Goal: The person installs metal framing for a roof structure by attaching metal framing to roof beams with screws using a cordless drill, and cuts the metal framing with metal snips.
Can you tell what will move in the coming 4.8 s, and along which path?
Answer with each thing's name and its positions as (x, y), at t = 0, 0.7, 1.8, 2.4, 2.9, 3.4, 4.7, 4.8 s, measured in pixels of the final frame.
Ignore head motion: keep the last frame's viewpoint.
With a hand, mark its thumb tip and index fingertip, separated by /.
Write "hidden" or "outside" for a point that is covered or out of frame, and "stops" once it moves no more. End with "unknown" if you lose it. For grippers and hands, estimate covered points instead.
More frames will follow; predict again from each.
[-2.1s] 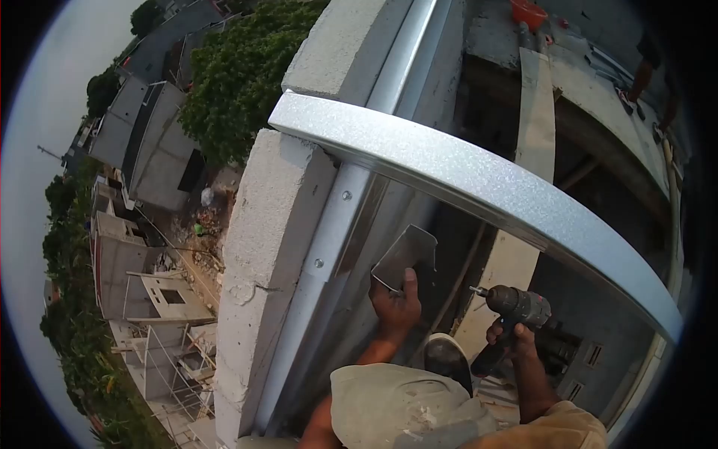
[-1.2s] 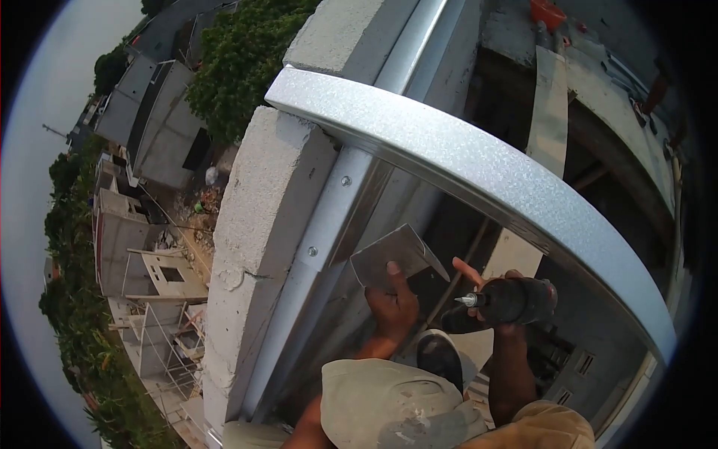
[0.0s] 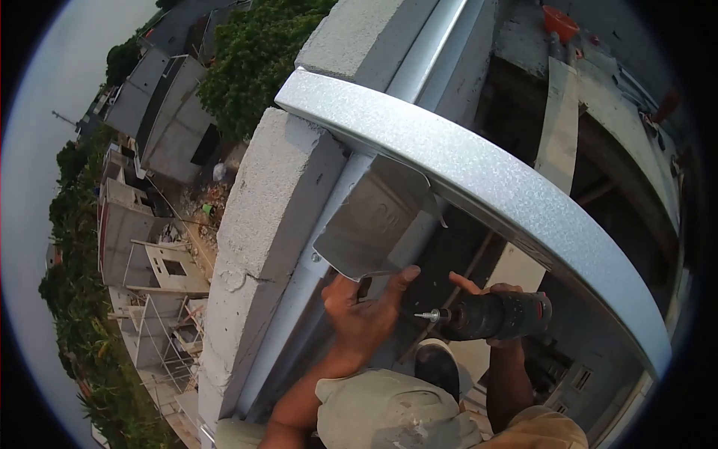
gray and red cordless drill: (497, 317) (481, 301) (468, 292) (475, 278) (481, 278) (486, 268) (477, 271) (473, 272)
short metal channel bracket: (376, 219) (350, 212) (351, 216) (365, 210) (361, 201) (369, 199) (352, 208) (349, 209)
silver screw: (424, 315) (369, 325) (358, 318) (391, 229) (400, 229) (403, 203) (389, 213) (385, 213)
left hand: (409, 266)/(391, 262) (399, 274)/(359, 256) (379, 269)/(355, 246) (388, 251)/(353, 232) (378, 249)/(343, 236) (382, 249)/(350, 240) (374, 251)/(349, 233) (370, 252)/(344, 234)
right hand: (505, 339)/(496, 286) (493, 294)/(473, 254) (452, 302)/(444, 281) (455, 311)/(455, 276) (459, 307)/(461, 258) (464, 293)/(485, 236) (459, 299)/(461, 260) (455, 297)/(451, 272)

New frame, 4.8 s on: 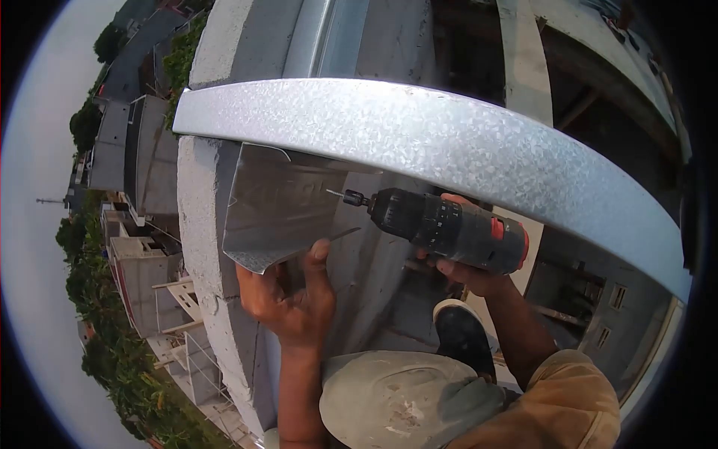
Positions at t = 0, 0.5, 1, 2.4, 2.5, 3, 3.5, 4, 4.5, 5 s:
gray and red cordless drill: (451, 229) (432, 262) hidden (460, 239) (462, 234) (460, 234) (437, 259) (454, 254) (456, 235) (466, 211)
short metal channel bracket: (283, 205) (284, 226) hidden (284, 217) (284, 215) (282, 211) (279, 225) (281, 220) (285, 212) (299, 202)
silver screw: (334, 193) (349, 232) hidden hidden hidden (349, 195) (349, 193) (349, 190) (348, 188) (362, 180)
left hand: (318, 242)/(285, 231) (314, 246)/(285, 238) (347, 222)/(318, 225) (318, 241)/(290, 232) (318, 240)/(294, 232) (319, 239)/(296, 230) (315, 244)/(291, 235) (318, 243)/(295, 235) (319, 239)/(299, 229) (316, 236)/(297, 219)
right hand: (437, 261)/(427, 235) (450, 278)/(439, 250) (478, 293)/(475, 264) (444, 259)/(433, 245) (445, 263)/(437, 239) (445, 263)/(437, 244) (441, 264)/(436, 244) (438, 264)/(432, 245) (439, 261)/(431, 241) (441, 245)/(438, 227)

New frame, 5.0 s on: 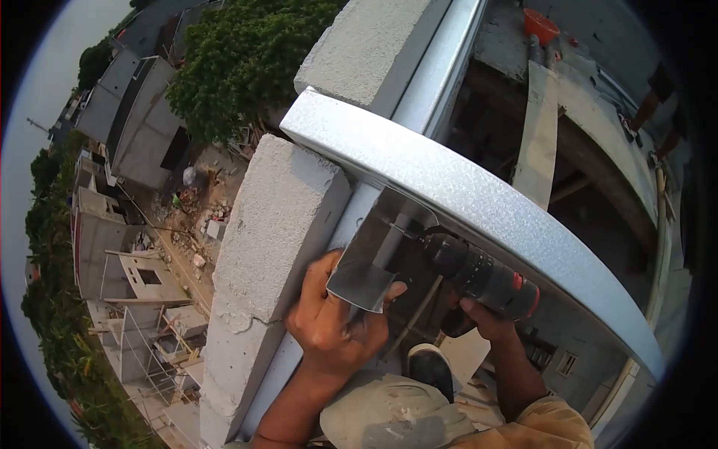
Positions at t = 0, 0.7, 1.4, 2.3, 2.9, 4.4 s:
gray and red cordless drill: (485, 277) (484, 275) (490, 274) (489, 273) (470, 275) (480, 436)
short metal channel bracket: (379, 249) (377, 249) (374, 251) (374, 251) (373, 250) (397, 269)
silver screw: (402, 230) (394, 223) (397, 220) (401, 221) hidden (332, 403)
left hand: (385, 283)/(379, 266) (380, 286)/(364, 257) (378, 287)/(365, 260) (385, 285)/(363, 263) (379, 286)/(368, 263) (297, 388)/(299, 359)
right hand: (460, 302)/(457, 286) (459, 302)/(457, 288) (461, 300)/(461, 281) (460, 303)/(463, 276) (445, 296)/(462, 252) outside/(475, 407)

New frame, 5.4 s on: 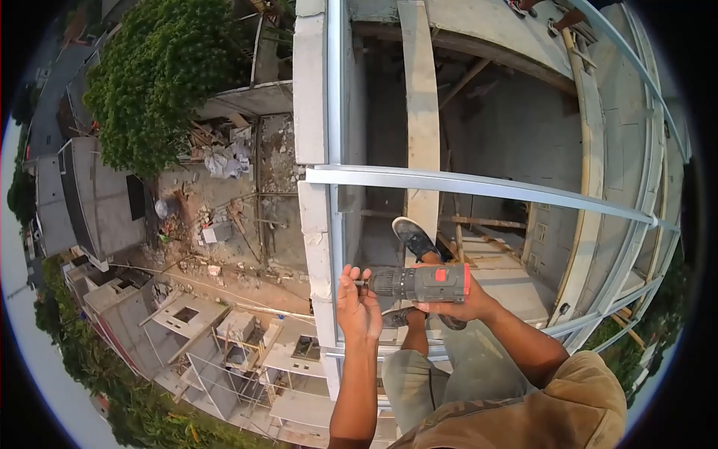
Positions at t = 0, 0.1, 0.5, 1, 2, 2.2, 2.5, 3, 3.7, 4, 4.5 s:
gray and red cordless drill: (424, 284) (418, 281) (420, 271) (509, 235) (499, 241) (493, 242) (486, 244) (476, 245) (407, 203) (401, 193) (398, 194)
silver screw: (357, 283) (350, 284) (354, 263) (464, 210) (453, 223) (451, 228) (447, 233) (433, 236) (364, 192) (356, 192) (355, 190)
left hand: (339, 278)/(347, 266) (334, 280)/(342, 267) (340, 258)/(344, 246) (395, 176)/(396, 165) (382, 229)/(351, 224) (374, 221)/(328, 215) (352, 214)/(314, 182) (351, 207)/(335, 165) stops
right hand: (422, 311)/(415, 274) (416, 310)/(409, 289) (411, 291)/(406, 280) (507, 255)/(497, 244) (497, 262)/(486, 255) (492, 261)/(480, 257) (484, 262)/(473, 251) (474, 263)/(463, 255) (400, 213)/(398, 209) (396, 202)/(395, 201) (393, 203)/(392, 203)

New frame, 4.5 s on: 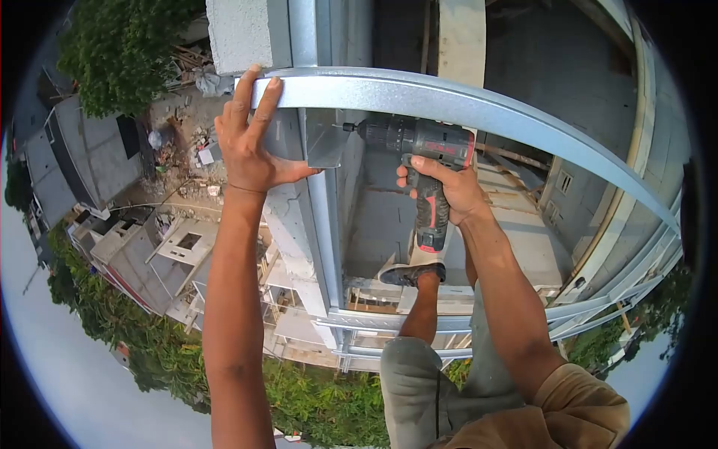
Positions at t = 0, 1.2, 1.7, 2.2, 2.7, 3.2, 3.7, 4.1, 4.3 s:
gray and red cordless drill: (426, 139) (413, 135) (416, 146) (460, 173) (425, 331) (371, 390) (376, 429) (389, 431) (390, 437)
left hand: (325, 159)/(283, 74) (322, 156)/(280, 74) (313, 155)/(280, 79) (317, 165)/(274, 86) (365, 324)/(406, 277) (344, 368)/(377, 372) (354, 412)/(378, 415) (366, 415)/(393, 419) (367, 420)/(395, 425)
right hand: (415, 158)/(411, 154) (407, 150)/(405, 148) (403, 143)/(398, 143) (462, 184)/(445, 182) (428, 350)/(423, 303) (547, 424)/(544, 420) (486, 444)/(487, 439) (422, 432)/(423, 427) (417, 435)/(418, 430)

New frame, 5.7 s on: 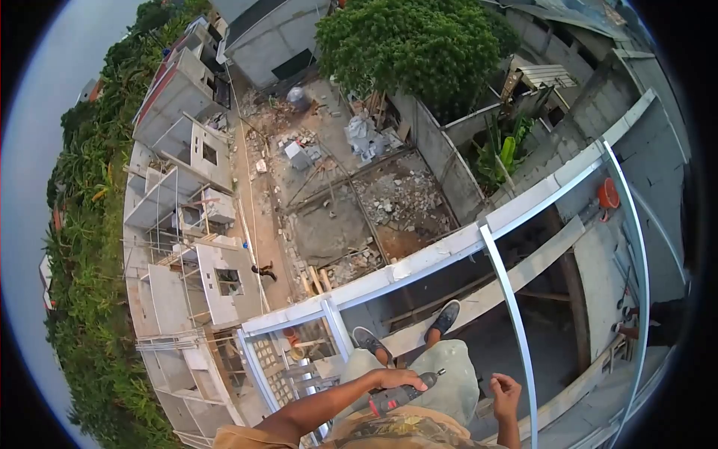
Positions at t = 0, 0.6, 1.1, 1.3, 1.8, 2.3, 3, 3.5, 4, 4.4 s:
gray and red cordless drill: (398, 395) (402, 399) (406, 397) (453, 362) (496, 325) (497, 305) (487, 295) (490, 282) stops
silver screw: hidden (458, 378) (458, 375) (463, 344) (468, 291) (484, 278) (482, 267) (481, 257) stops
left hand: (427, 385)/(417, 390) (432, 393)/(421, 397) (436, 391)/(426, 397) (464, 350)/(463, 357) (493, 306)/(487, 317) (475, 266)/(485, 229) stops
right hand: (492, 380)/(491, 378) (464, 378)/(460, 375) (459, 375)/(456, 369) (478, 383)/(480, 333) (491, 345)/(494, 320) (502, 313)/(487, 304) (488, 298)/(481, 293) (486, 283)/(484, 280) stops

